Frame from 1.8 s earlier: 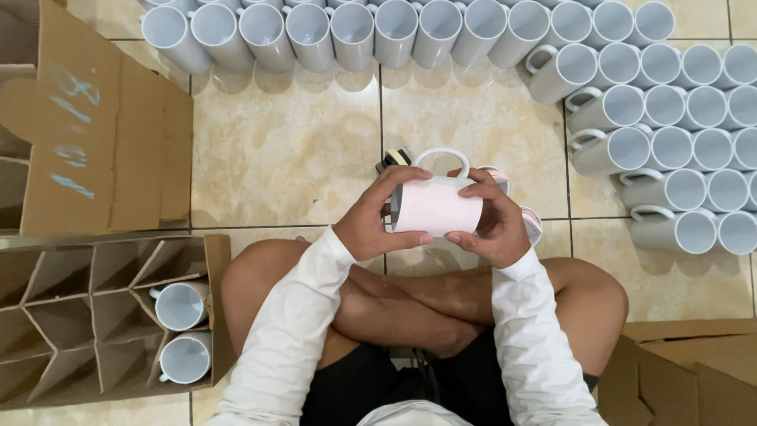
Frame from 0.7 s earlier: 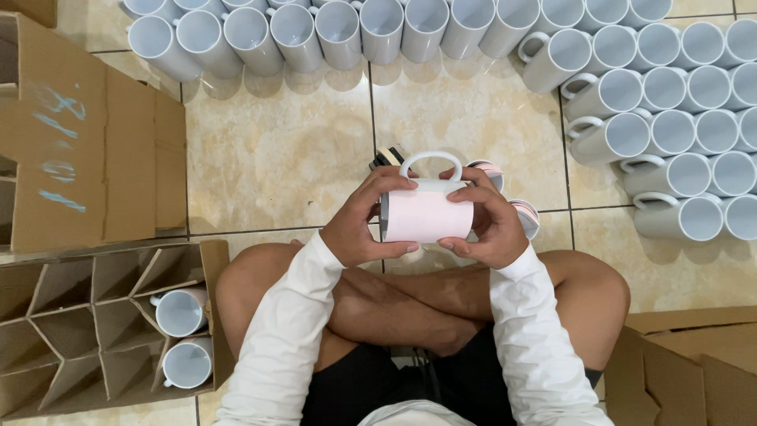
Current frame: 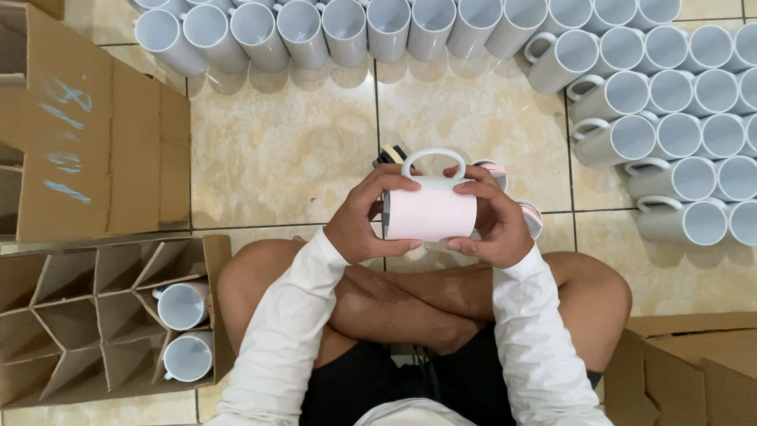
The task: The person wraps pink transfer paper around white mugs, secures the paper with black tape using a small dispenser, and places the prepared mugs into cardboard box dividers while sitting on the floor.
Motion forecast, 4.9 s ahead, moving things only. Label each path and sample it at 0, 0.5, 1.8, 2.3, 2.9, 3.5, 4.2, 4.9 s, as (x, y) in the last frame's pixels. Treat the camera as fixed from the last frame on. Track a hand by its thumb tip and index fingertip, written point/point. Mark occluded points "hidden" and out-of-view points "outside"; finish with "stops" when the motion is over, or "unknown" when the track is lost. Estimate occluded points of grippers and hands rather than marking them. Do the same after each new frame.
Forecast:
white ceramic mug: (431, 209) (387, 178) (389, 183) (419, 202) (429, 211) (426, 207) (391, 175) (388, 175)
pink transfer paper: (432, 214) (387, 182) (391, 187) (429, 208) (437, 223) (436, 213) (397, 176) (392, 176)
left hand: (415, 245)/(413, 189) (385, 218)/(363, 160) (390, 223)/(367, 165) (417, 233)/(420, 190) (425, 238)/(439, 210) (420, 239)/(424, 196) (395, 206)/(376, 156) (393, 210)/(368, 156)
right hand: (447, 245)/(458, 191) (437, 200)/(437, 191) (433, 235)/(443, 229) (481, 194)/(481, 194) (448, 195)/(453, 180) (435, 236)/(452, 170) (424, 208)/(427, 204) (438, 219)/(456, 211)

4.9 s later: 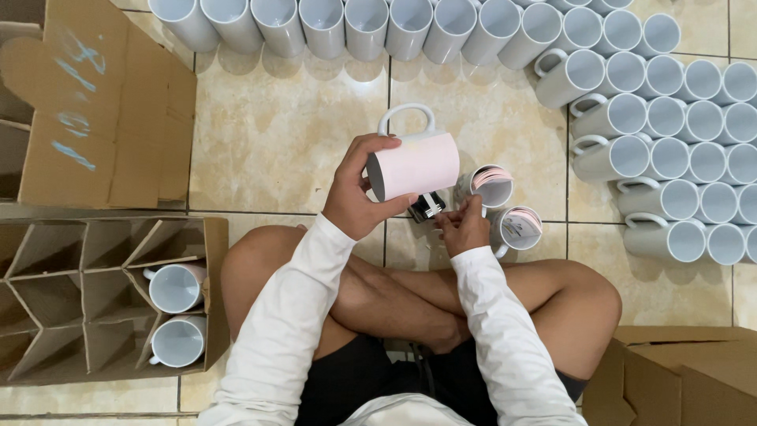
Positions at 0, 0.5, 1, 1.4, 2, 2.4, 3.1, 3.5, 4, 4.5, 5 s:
white ceramic mug: (413, 166) (408, 151) (435, 169) (438, 175) (437, 180) (432, 171) (439, 172) (434, 191) (426, 197) (435, 217) (442, 224)
pink transfer paper: (418, 167) (410, 151) (441, 169) (443, 175) (442, 178) (434, 170) (442, 161) hidden hidden hidden hidden
small strip of tape: (434, 211) (440, 206) (454, 194) (449, 197) hidden hidden hidden hidden hidden hidden hidden
left hand: (415, 200)/(395, 145) (412, 186)/(383, 135) (438, 200)/(418, 151) (439, 204)/(424, 157) (440, 205)/(420, 158) (432, 199)/(407, 139) (430, 192)/(417, 201) (432, 216)/(432, 198) (422, 190)/(424, 191) (435, 209)/(435, 212) (443, 214)/(442, 219)
right hand: (442, 217)/(461, 210) (440, 208)/(454, 204) (455, 199)/(465, 186) (448, 198)/(483, 195) (448, 198)/(447, 197) (440, 205)/(451, 187) (445, 198)/(445, 196) (459, 196)/(460, 199) (513, 209)/(521, 199) (527, 227)/(535, 220) (551, 222)/(550, 216)

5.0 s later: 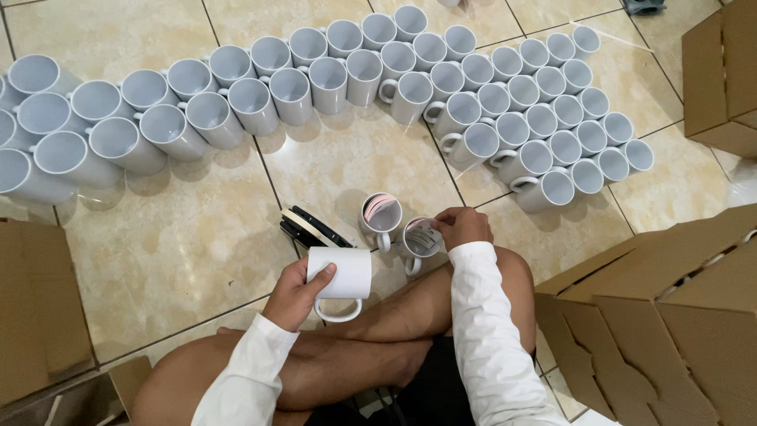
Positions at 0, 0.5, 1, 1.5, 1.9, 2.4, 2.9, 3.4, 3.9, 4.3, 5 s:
white ceramic mug: (339, 272) (322, 255) (312, 251) (313, 250) (313, 250) (315, 251) (321, 252) (310, 252) (319, 256) (322, 258) (326, 260)
pink transfer paper: (423, 234) (364, 213) (439, 239) (451, 238) (446, 244) (442, 246) (335, 239) (309, 248) (322, 256) (327, 260) (330, 262)
left hand: (335, 264)/(339, 267) (313, 248)/(319, 246) (304, 246)/(311, 244) (303, 247)/(309, 243) (304, 246)/(310, 243) (306, 247)/(311, 244) (301, 238)/(322, 240) (302, 248)/(310, 244) (315, 261)/(316, 257) (319, 268)/(276, 253) (332, 294)/(310, 239)
right hand: (438, 226)/(437, 221) (388, 206)/(392, 204) (453, 221)/(452, 211) (464, 225)/(456, 218) (457, 229)/(449, 221) (452, 233)/(439, 225) (343, 248)/(346, 242) (316, 263)/(313, 242) (342, 275)/(332, 243) (345, 282)/(338, 247) (348, 283)/(340, 247)

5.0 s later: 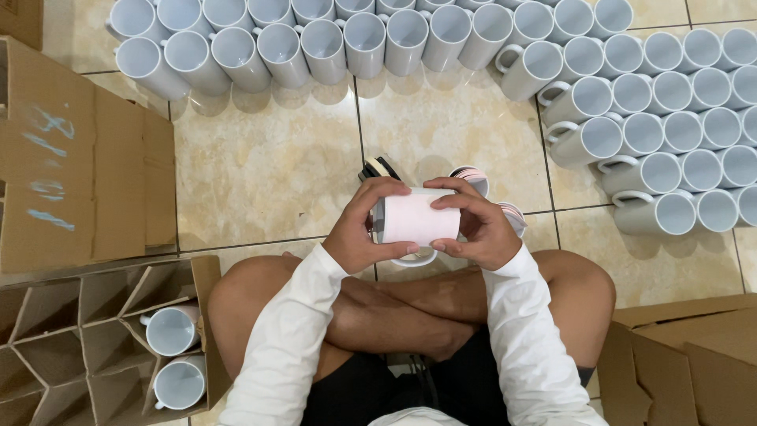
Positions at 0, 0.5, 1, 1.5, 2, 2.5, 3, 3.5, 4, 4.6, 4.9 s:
white ceramic mug: (419, 217) (418, 217) (405, 212) (355, 184) (353, 181) (359, 186) (397, 207) (407, 219) (409, 219) (390, 200) (344, 174)
pink transfer paper: (421, 220) (422, 221) (408, 214) (356, 180) (354, 178) (361, 183) (410, 212) (418, 231) (418, 231) (398, 199) (343, 170)
left hand: (416, 252)/(409, 191) (413, 250)/(405, 191) (406, 240)/(391, 185) (363, 208)/(331, 166) (363, 207)/(329, 164) (368, 214)/(337, 168) (406, 239)/(398, 192) (411, 246)/(416, 212) (410, 245)/(419, 214) (399, 227)/(380, 177) (350, 196)/(313, 156)
right hand: (433, 246)/(435, 208) (433, 247)/(434, 207) (428, 241)/(425, 191) (414, 214)/(417, 207) (416, 212)/(415, 213) (426, 230)/(439, 219) (462, 194)/(462, 186) (424, 211)/(423, 205) (426, 208)/(448, 174) (434, 209)/(441, 182) (416, 217)/(416, 207)

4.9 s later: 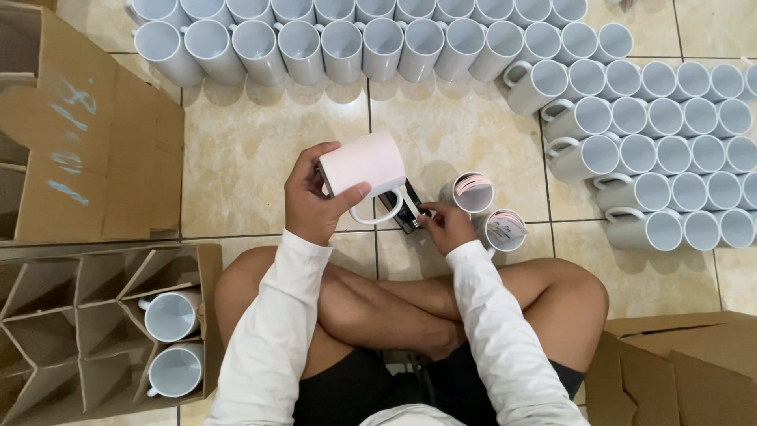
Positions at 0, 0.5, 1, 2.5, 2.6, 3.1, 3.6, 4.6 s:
white ceramic mug: (362, 167) (365, 168) (364, 167) (411, 189) (412, 188) (408, 186) (404, 201) (106, 343)
pink transfer paper: (362, 163) (365, 163) (364, 161) (418, 185) (418, 184) (411, 183) (415, 200) (141, 366)
small strip of tape: (418, 214) (419, 215) (427, 219) (438, 202) hidden hidden hidden hidden
left hand: (367, 188)/(333, 148) (369, 189)/(337, 147) (366, 185)/(335, 145) (425, 216)/(396, 169) (425, 215)/(397, 166) (417, 209)/(388, 163) (415, 229)/(398, 174) (132, 372)/(35, 317)
right hand: (419, 218)/(420, 208) (424, 220)/(424, 220) (429, 236)/(436, 225) (438, 200)/(454, 193) (449, 196)/(452, 190) (421, 212)/(456, 191) (434, 240)/(458, 184) (140, 346)/(150, 337)

